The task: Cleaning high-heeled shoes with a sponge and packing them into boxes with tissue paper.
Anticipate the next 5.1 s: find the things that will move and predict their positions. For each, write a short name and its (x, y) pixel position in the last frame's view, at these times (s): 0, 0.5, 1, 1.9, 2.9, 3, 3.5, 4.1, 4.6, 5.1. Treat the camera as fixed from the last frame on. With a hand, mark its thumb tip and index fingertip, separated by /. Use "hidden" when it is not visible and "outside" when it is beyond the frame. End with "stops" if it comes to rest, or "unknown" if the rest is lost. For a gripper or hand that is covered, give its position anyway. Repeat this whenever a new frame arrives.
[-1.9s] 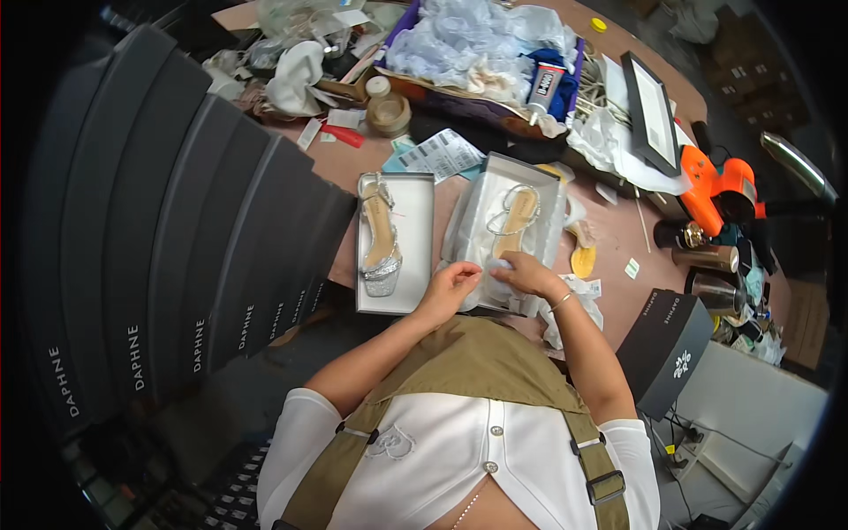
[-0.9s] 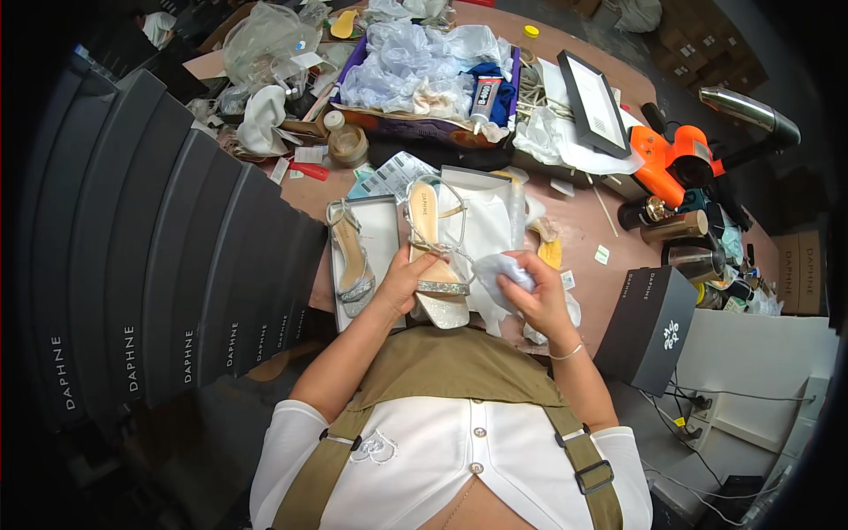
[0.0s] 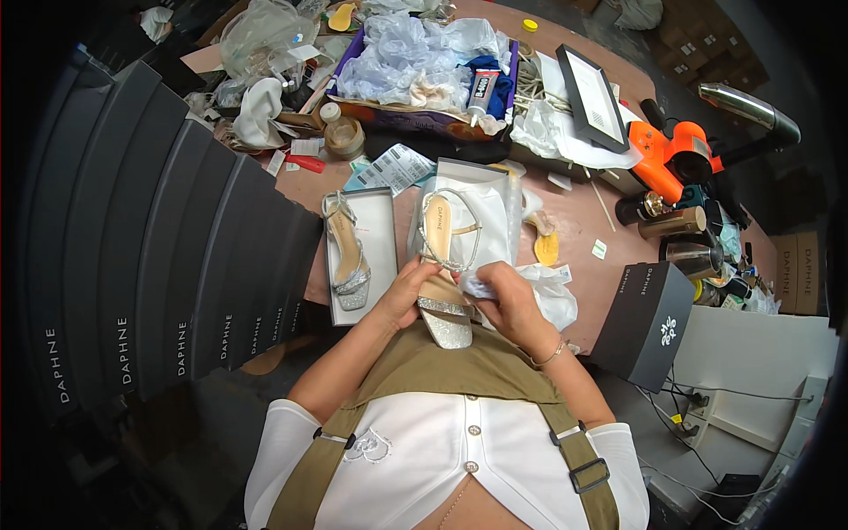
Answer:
silver rhinestone sandal: (441, 269) (436, 270) (424, 269) (421, 274) (439, 272) (446, 277) (450, 287) (504, 348) (630, 353) (611, 355)
pale blue tissue wad: (478, 285) (437, 301) (430, 304) (429, 305) (425, 312) (431, 316) (435, 319) hidden hidden hidden
white dust bag: (550, 295) (550, 295) (550, 295) (550, 295) (550, 295) (550, 295) (550, 295) (550, 295) (610, 286) (550, 277)
left hand: (436, 264)/(448, 255) (423, 264)/(443, 268) (417, 267)/(435, 269) (411, 270)/(438, 272) (412, 256)/(442, 227) (409, 254)/(428, 198) (440, 238)/(447, 230) (493, 300)/(493, 306) (528, 235)/(529, 234) (483, 207)/(473, 213)
right hand: (476, 299)/(478, 278) (428, 305)/(431, 294) (420, 322)/(430, 294) (426, 329)/(438, 298) (504, 224)/(502, 224) (498, 231)/(498, 230) (508, 247)/(500, 243) (513, 385)/(521, 331) (618, 371)/(603, 347) (603, 362)/(589, 351)

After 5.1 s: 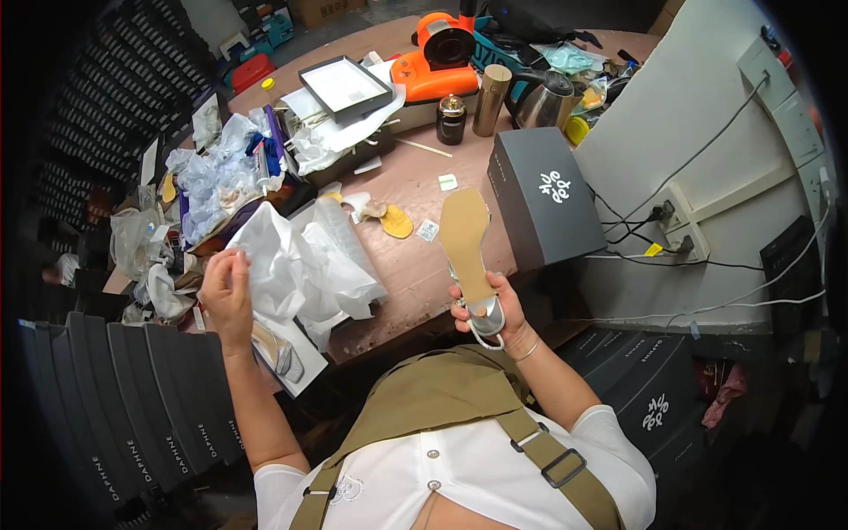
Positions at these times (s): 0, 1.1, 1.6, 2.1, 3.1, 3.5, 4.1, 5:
silver rhinestone sandal: (470, 262) (462, 408) (458, 374) (428, 247) (385, 248) stops
silver rhinestone sandal: (272, 348) (272, 348) (272, 348) (272, 348) (272, 348) (277, 343) (290, 276) (296, 280)
white dust bag: (285, 262) (430, 393) (456, 395) (433, 233) (372, 225) stops
white dust bag: (338, 276) (338, 276) (338, 276) (322, 265) (322, 358) (317, 433) (266, 367) (261, 260)
left hand: (239, 256)/(244, 263) (393, 409)/(395, 401) (492, 453)/(502, 452) (342, 313)/(344, 290) (307, 370)/(302, 353) (290, 437)/(286, 429) (224, 375)/(216, 366) (225, 275)/(229, 267)
right hand: (488, 272)/(459, 275) (461, 397)/(443, 391) (459, 379)/(445, 364) (434, 261)/(436, 243) (293, 333)/(317, 339) (274, 340)/(266, 345) (289, 262)/(297, 292) (289, 259)/(278, 276)

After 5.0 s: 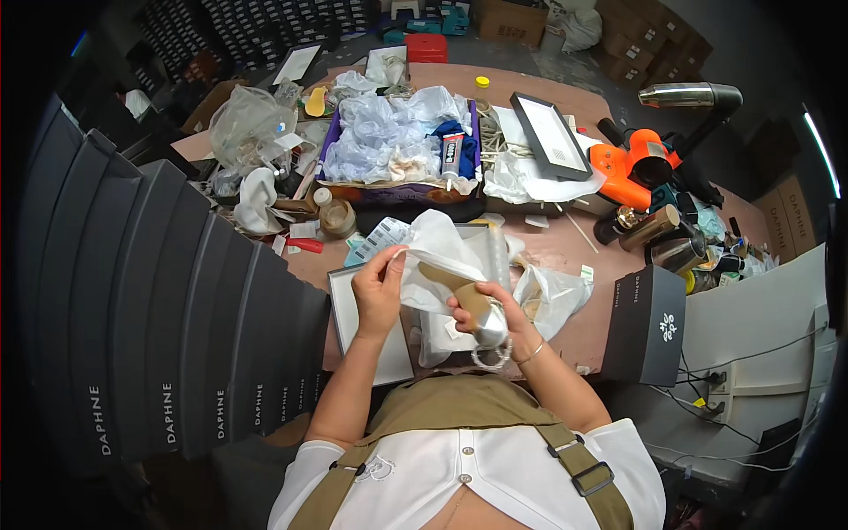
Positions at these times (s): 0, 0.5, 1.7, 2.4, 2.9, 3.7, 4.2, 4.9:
silver rhinestone sandal: (470, 302) (502, 320) (502, 343) (508, 340) (516, 294) (491, 300) (422, 277) (484, 274)
white dust bag: (435, 258) (456, 276) (464, 342) (499, 291) (512, 294) (482, 307) (413, 296) (484, 271)
left hand: (404, 255)/(406, 248) (438, 252)/(440, 240) (483, 326)/(462, 306) (481, 319)/(490, 305) (515, 362)/(529, 351) (439, 307)/(439, 302) (350, 325)/(409, 328) (436, 353)/(431, 349)
right hand: (480, 282)/(451, 287) (538, 325)/(502, 335) (520, 333)/(488, 348) (511, 319)/(480, 329) (505, 286)/(494, 283) (501, 310)/(500, 292) (415, 331)/(405, 323) (479, 283)/(475, 272)

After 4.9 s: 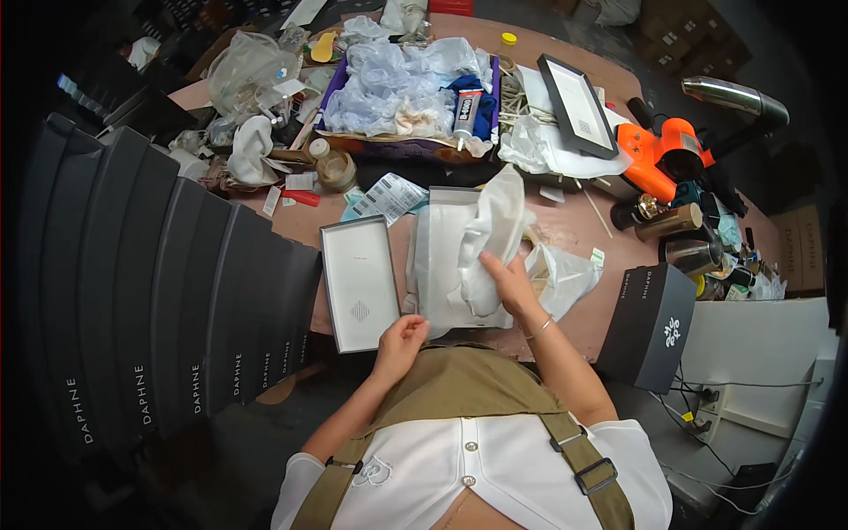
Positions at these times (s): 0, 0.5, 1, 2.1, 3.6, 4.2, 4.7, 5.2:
white dust bag: (563, 277) (563, 277) (563, 277) (468, 321) (437, 262) (444, 278) (444, 278) hidden
dark shoebox lid: (360, 284) (360, 284) (360, 284) (360, 284) (360, 284) (361, 283) (364, 271) (487, 224)
translucent foam sheet: (514, 247) (514, 247) (514, 247) (514, 247) (514, 247) (514, 247) (507, 271) (418, 245)
white tissue sheet: (435, 272) (428, 270) (477, 274) (463, 242) hidden hidden hidden hidden
small white sachets: hidden hidden hidden (582, 284) hidden (561, 218) (448, 262) hidden
left hand: (429, 326)/(424, 320) (440, 326)/(438, 321) (444, 292)/(443, 270) (444, 333)/(455, 297) (455, 309)/(444, 284) (398, 303)/(380, 289) (365, 323)/(359, 331) (436, 275)/(457, 278)
right hand: (483, 255)/(480, 242) (453, 290)/(459, 276) (491, 289)/(505, 258) (507, 359)/(485, 354) (515, 237)/(512, 225) (546, 227)/(552, 215) (524, 283)/(528, 265) (529, 274)/(506, 265)

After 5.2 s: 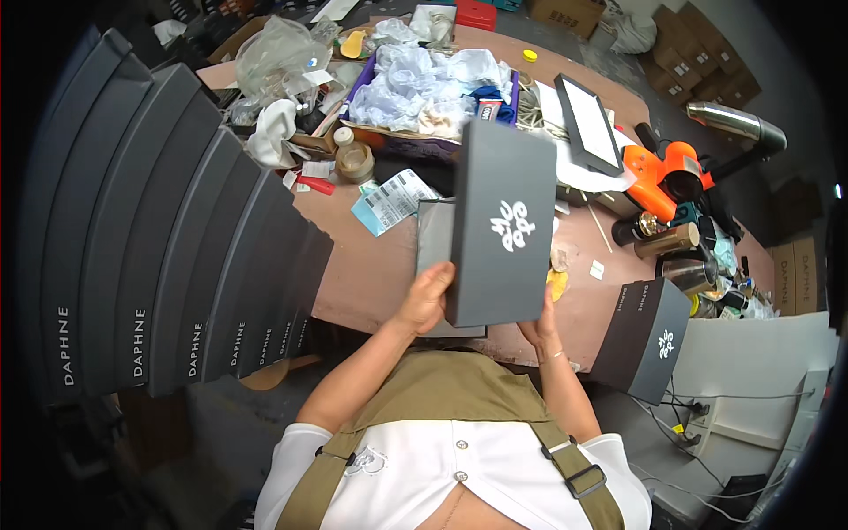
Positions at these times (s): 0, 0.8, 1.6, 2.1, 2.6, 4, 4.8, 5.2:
dark shoebox base: (444, 265) (497, 281) hidden hidden hidden hidden hidden hidden
dark shoebox lid: (504, 223) (504, 273) hidden hidden hidden hidden hidden hidden
dark shoebox base: hidden hidden hidden hidden (333, 339) (468, 264) stops
dark shoebox lid with green sticker inside: hidden hidden hidden hidden (353, 330) (359, 261) stops
white dust bag: hidden hidden hidden hidden hidden (478, 242) (392, 266) (424, 331)
shiny silver pointed pump: hidden hidden hidden hidden hidden hidden (397, 263) (431, 332)
crumpled white tissue paper: hidden hidden hidden hidden hidden (488, 310) (459, 290) (469, 262)
left hand: (450, 266)/(469, 272) (458, 290)/(468, 288) (442, 393)/(437, 361) (397, 421)/(392, 393) (274, 361)/(327, 297) (443, 304)/(441, 289) (361, 283)/(379, 281) (395, 321)/(394, 313)
right hand: (536, 278)/(513, 269) (524, 316)/(548, 286) unknown

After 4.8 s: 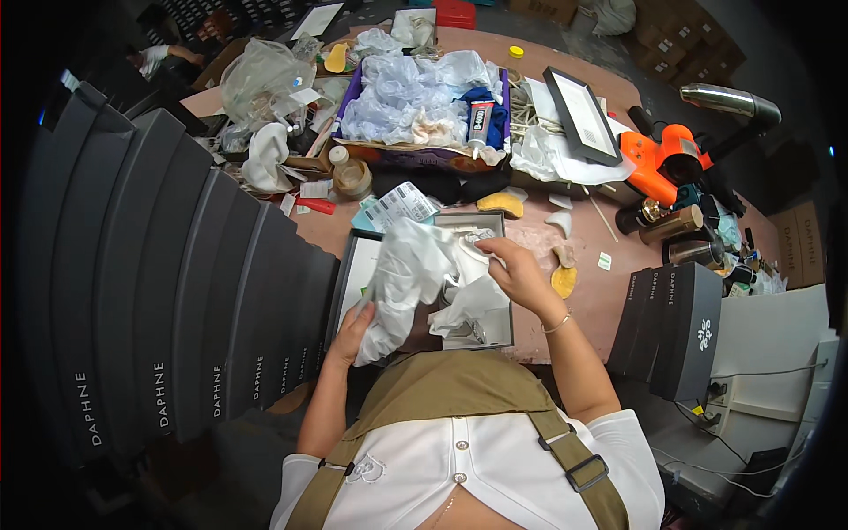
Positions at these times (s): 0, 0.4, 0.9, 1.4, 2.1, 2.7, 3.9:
white dust bag: (400, 282) (439, 345) (410, 301) (366, 273) stops
shiny silver pointed pump: (404, 278) (445, 344) (526, 288) (398, 292) (427, 290) (430, 297) (433, 290)
crumpled white tissue paper: (470, 302) (478, 275) stops
white foam toe pad: hidden (475, 247) (475, 247) (475, 247) (463, 269) (451, 289) hidden
left hand: (371, 303)/(388, 298) (409, 337)/(407, 328) (326, 297)/(324, 282) (380, 266)/(408, 268) (395, 274)/(441, 278) (395, 284)/(431, 276) (401, 278)/(440, 276)
right hand: (489, 265)/(478, 258) (484, 330)/(466, 320) (560, 281)/(547, 269) (451, 335)/(444, 307) (480, 245)/(479, 237) (469, 288)/(462, 277) (479, 239)/(480, 234)

